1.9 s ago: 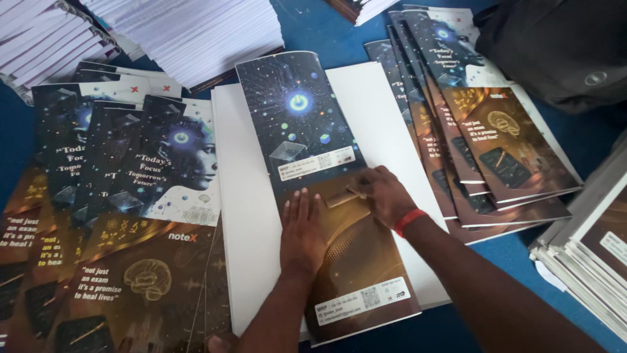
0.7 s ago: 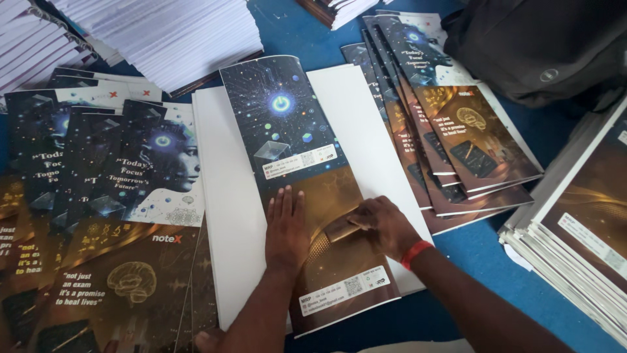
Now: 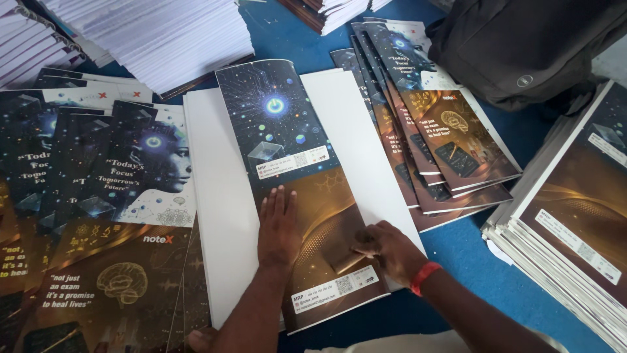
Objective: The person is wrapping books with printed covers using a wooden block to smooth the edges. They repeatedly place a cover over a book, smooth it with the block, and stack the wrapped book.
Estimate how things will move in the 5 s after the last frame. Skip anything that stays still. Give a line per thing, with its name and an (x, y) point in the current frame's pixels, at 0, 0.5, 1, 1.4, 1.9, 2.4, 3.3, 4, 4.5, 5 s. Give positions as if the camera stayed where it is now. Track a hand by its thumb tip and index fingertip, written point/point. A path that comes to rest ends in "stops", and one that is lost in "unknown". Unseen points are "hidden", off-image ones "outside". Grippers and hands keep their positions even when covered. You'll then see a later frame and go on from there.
brown wooden block: (362, 255) (371, 278) (375, 293) (380, 307) (373, 263) (368, 254) (355, 228) (343, 215) (339, 214) (331, 180)
left hand: (293, 217)/(292, 191) (295, 220)/(292, 192) (296, 219)/(290, 192) (290, 219)/(291, 192) (291, 216)/(291, 191) (290, 216)/(291, 192) (298, 225)/(290, 201) (304, 226)/(291, 201) stops
right hand: (368, 255)/(350, 248) (375, 275)/(359, 274) (384, 292)/(363, 286) (388, 300)/(372, 302) (389, 258)/(368, 252) (368, 302)/(363, 256) (352, 264)/(350, 229) (341, 255)/(338, 217) (337, 259)/(330, 214) (331, 223)/(325, 181)

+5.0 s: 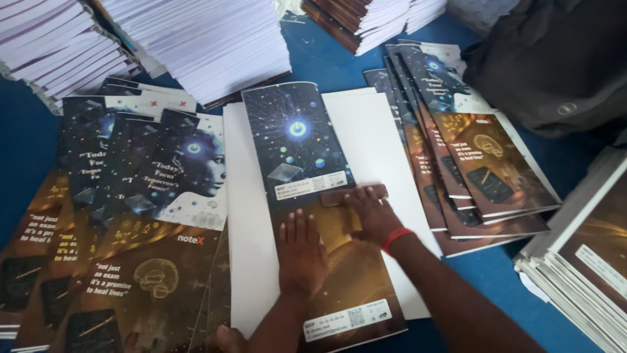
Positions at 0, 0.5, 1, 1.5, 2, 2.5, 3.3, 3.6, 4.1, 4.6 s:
brown wooden block: (354, 195) (350, 188) (352, 190) (350, 177) (346, 160) (343, 144) (337, 118) (331, 103) (343, 110) (379, 194)
left hand: (320, 243)/(309, 216) (319, 242)/(308, 215) (315, 235)/(308, 210) (315, 237)/(308, 211) (317, 237)/(308, 211) (316, 237)/(308, 211) (315, 236)/(306, 211) (314, 235)/(305, 210) (315, 233)/(305, 208) (319, 227)/(309, 201)
right hand: (351, 238)/(348, 196) (349, 227)/(346, 189) (352, 231)/(350, 189) (345, 212)/(347, 176) (342, 192)/(345, 159) (340, 174)/(343, 145) (333, 148)/(337, 121) (330, 131)/(335, 110) (337, 134)/(338, 102) (377, 213)/(379, 196)

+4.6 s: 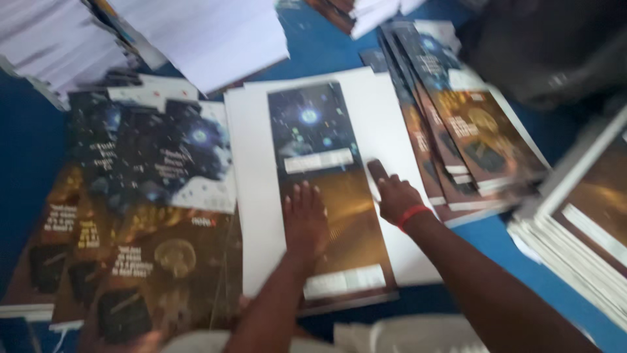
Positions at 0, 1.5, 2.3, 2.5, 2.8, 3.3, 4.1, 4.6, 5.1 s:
printed blue and brown book cover: (322, 183) (330, 186) (360, 171) (400, 149) (463, 135) (482, 101) (469, 115) stops
brown wooden block: (382, 178) (486, 260) stops
left hand: (326, 212)/(317, 188) (341, 272)/(337, 245) (352, 243)/(349, 226) (359, 258)/(351, 231) (353, 270)/(342, 243) (350, 271)/(338, 245) (339, 266)/(330, 239) (343, 269)/(326, 239) (343, 262)/(328, 235)
right hand: (380, 200)/(382, 185) (387, 259)/(395, 243) (403, 266)/(409, 223) (437, 235)/(441, 204) (506, 195)/(509, 146) (519, 159)/(513, 136) (435, 216)/(446, 202) (420, 216)/(436, 199) (467, 186)/(477, 172)

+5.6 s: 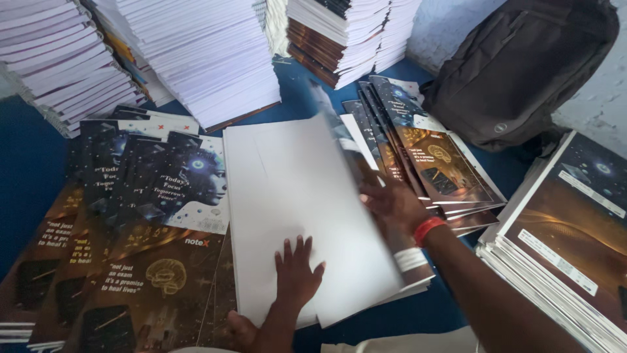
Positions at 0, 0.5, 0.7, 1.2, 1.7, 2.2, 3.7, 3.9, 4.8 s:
printed blue and brown book cover: (338, 216) (226, 186) (235, 176) (184, 135) (252, 146) (263, 150) (280, 150) (285, 151) (322, 150)
left hand: (323, 265)/(308, 239) (300, 232)/(288, 222) (310, 230)/(303, 214) (317, 240)/(307, 225) (289, 220)/(280, 217) (288, 223)/(275, 220) (296, 238)/(292, 228) (300, 235)/(293, 217) (309, 247)/(302, 219)
right hand: (364, 201)/(365, 188) (330, 234)/(314, 222) (328, 245)/(315, 232) (336, 211)/(325, 194) (320, 208)/(324, 172) (315, 214)/(317, 178) (316, 222)/(317, 187) (316, 222)/(317, 186) (326, 227)/(325, 193)

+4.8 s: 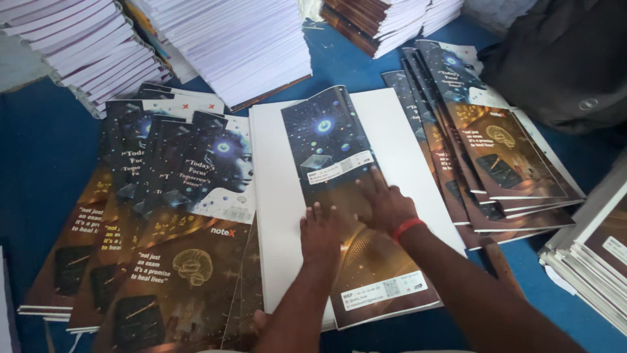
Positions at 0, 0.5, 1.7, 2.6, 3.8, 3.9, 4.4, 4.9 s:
brown wooden block: (503, 269) (503, 269) (507, 276) (399, 186) (364, 186) (364, 187) (367, 189) (375, 200)
left hand: (339, 238)/(332, 208) (347, 254)/(329, 204) (349, 262)/(334, 201) (346, 263)/(334, 202) (343, 266)/(333, 203) stops
right hand: (358, 220)/(358, 181) (389, 245)/(388, 212) (499, 284)/(496, 253) (399, 195)/(400, 190) (365, 190)/(353, 182) (365, 190)/(354, 182) (373, 194)/(356, 188) (380, 202)/(364, 196)

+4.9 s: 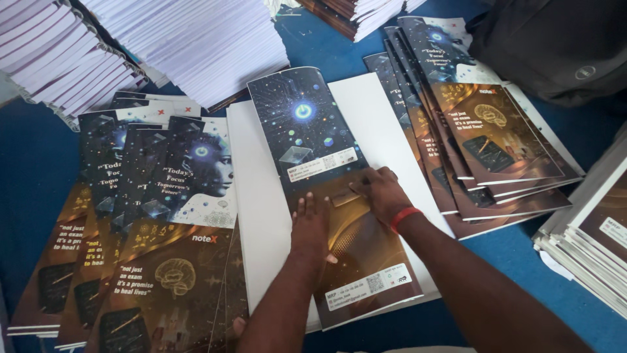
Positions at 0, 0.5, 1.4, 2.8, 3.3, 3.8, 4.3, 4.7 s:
brown wooden block: (358, 193) (367, 203) (378, 222) (411, 258) (403, 291) (408, 309) (402, 272) (402, 246)
right hand: (368, 193)/(351, 188) (375, 207)/(360, 197) (385, 233)/(371, 217) (409, 272)/(388, 261) (417, 290)/(396, 283) (409, 301)/(399, 296) (419, 272)/(406, 267) (394, 286)/(386, 254)

